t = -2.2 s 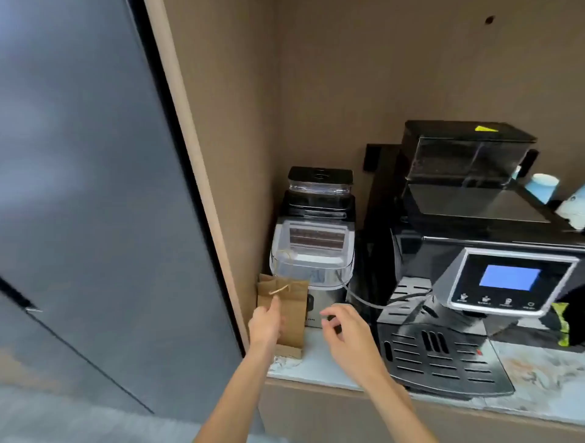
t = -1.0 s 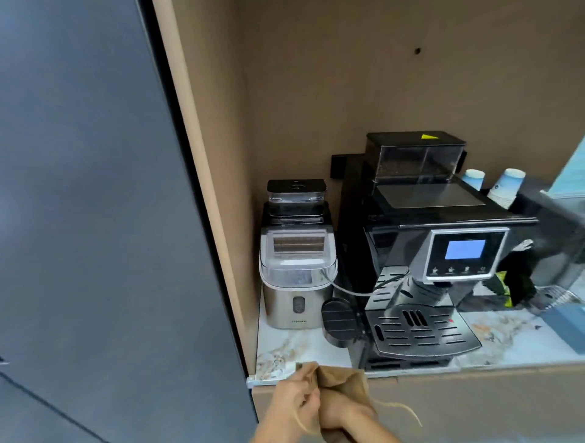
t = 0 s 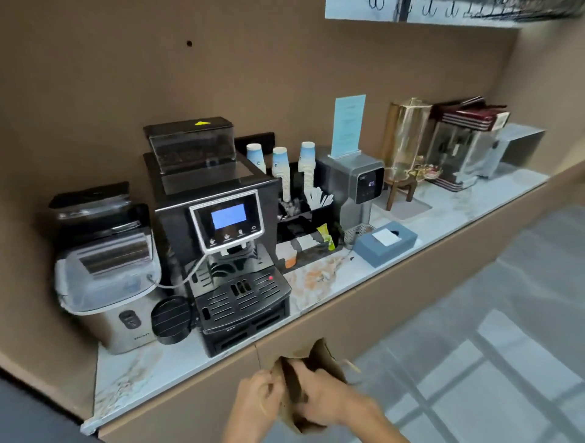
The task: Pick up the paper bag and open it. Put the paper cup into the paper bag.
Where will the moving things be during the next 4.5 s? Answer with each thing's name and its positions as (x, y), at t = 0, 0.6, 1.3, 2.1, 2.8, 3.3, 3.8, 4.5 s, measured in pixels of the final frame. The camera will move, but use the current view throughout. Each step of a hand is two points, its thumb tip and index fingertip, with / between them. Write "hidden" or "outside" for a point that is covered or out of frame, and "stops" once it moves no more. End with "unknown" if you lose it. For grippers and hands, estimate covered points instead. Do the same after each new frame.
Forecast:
brown paper bag: hidden (359, 293) (324, 241) (321, 244) (319, 237) (318, 235) stops
blue and white paper cup: (255, 154) (255, 154) (255, 154) (255, 154) (255, 154) (256, 153) (257, 145) (309, 153)

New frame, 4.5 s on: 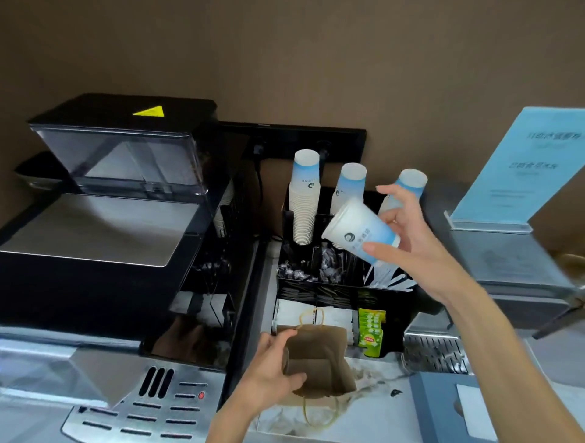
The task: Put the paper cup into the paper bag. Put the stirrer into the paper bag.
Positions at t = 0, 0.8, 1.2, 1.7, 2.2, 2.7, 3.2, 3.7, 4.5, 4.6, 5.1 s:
brown paper bag: (315, 365) (317, 379) (303, 368) (318, 378) (318, 373) (317, 376) (325, 368) (322, 364) stops
blue and white paper cup: (360, 232) (319, 341) (330, 360) (307, 366) (303, 371) stops
left hand: (306, 373)/(298, 329) (301, 384)/(296, 330) (300, 385)/(292, 327) (304, 386)/(296, 325) (306, 388)/(294, 326) (307, 385)/(300, 328) (309, 387)/(302, 323) (312, 385)/(299, 324) stops
right hand: (365, 247)/(375, 193) (324, 366)/(337, 343) (319, 380)/(327, 359) (320, 357)/(314, 355) (315, 366)/(309, 365) (325, 368)/(317, 370) (319, 355)/(305, 342) (305, 259)/(308, 253) (308, 268)/(297, 251) (307, 270)/(296, 260) (319, 248)/(313, 243)

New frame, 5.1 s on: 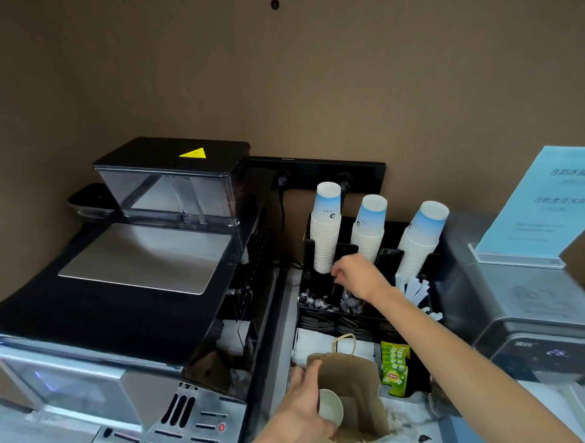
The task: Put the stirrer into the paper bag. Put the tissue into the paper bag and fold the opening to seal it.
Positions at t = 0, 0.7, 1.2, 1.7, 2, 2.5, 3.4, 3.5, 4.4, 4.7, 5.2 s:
brown paper bag: (347, 398) (348, 400) (346, 414) (347, 409) (346, 414) (346, 413) (347, 401) (347, 404) (351, 408) (357, 411) (360, 404)
thin dark wrapped stirrer: hidden (396, 306) (334, 409) hidden hidden hidden hidden hidden hidden hidden hidden
white tissue: outside outside outside outside outside outside outside outside (394, 381) (360, 404) (368, 419)
left hand: (336, 420)/(322, 354) (337, 426)/(323, 354) (335, 427)/(325, 358) (333, 431)/(317, 354) (334, 431)/(313, 354) (334, 428)/(315, 354) (340, 435)/(327, 358) (340, 435)/(327, 358) (356, 436)/(327, 358) (361, 435)/(324, 358) (361, 437)/(329, 359)
right hand: (341, 277)/(334, 273) (437, 291)/(437, 278) (339, 386)/(331, 379) (325, 412)/(317, 402) (341, 423)/(316, 420) (347, 397)/(328, 392) outside outside (395, 376)/(382, 370) (362, 388)/(349, 385) (357, 402)/(358, 402)

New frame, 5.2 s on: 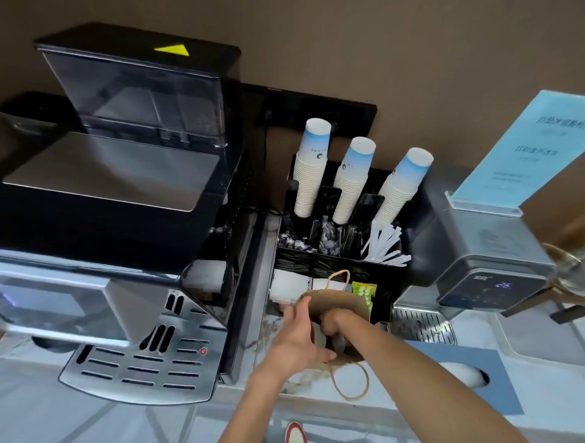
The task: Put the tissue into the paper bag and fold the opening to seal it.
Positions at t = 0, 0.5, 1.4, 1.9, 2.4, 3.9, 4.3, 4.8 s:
brown paper bag: (335, 329) (341, 334) (335, 330) (328, 345) (328, 342) (341, 361) (370, 394) outside
left hand: (335, 354)/(308, 293) (336, 354)/(312, 293) (321, 370)/(318, 332) (312, 352)/(315, 334) (318, 329)/(316, 325) (349, 318)/(355, 316) (383, 331)/(391, 335) outside
right hand: (329, 330)/(329, 331) (344, 325)/(348, 330) (355, 362)/(360, 330) (342, 362)/(345, 349) (344, 343)/(344, 331) (361, 329)/(366, 328) (394, 359)/(410, 371) outside

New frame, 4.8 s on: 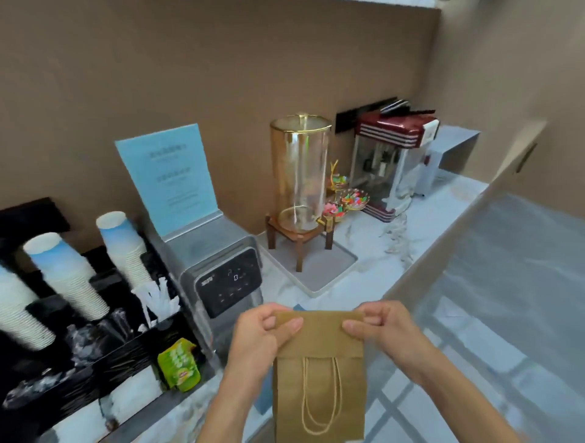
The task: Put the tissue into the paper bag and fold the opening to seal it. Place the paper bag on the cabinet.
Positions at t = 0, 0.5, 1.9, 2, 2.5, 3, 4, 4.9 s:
brown paper bag: (320, 376) (532, 296) outside outside (572, 125) (528, 124) (478, 142) (480, 139)
left hand: (302, 326)/(300, 321) (506, 261)/(511, 258) outside outside (561, 119)/(563, 115) (519, 122)/(518, 119) (476, 145)/(477, 142) (478, 141)/(468, 140)
right hand: (341, 328)/(346, 334) (571, 259)/(558, 260) outside outside (582, 116)/(576, 113) (530, 120)/(532, 117) (479, 142)/(481, 140) (485, 137)/(479, 134)

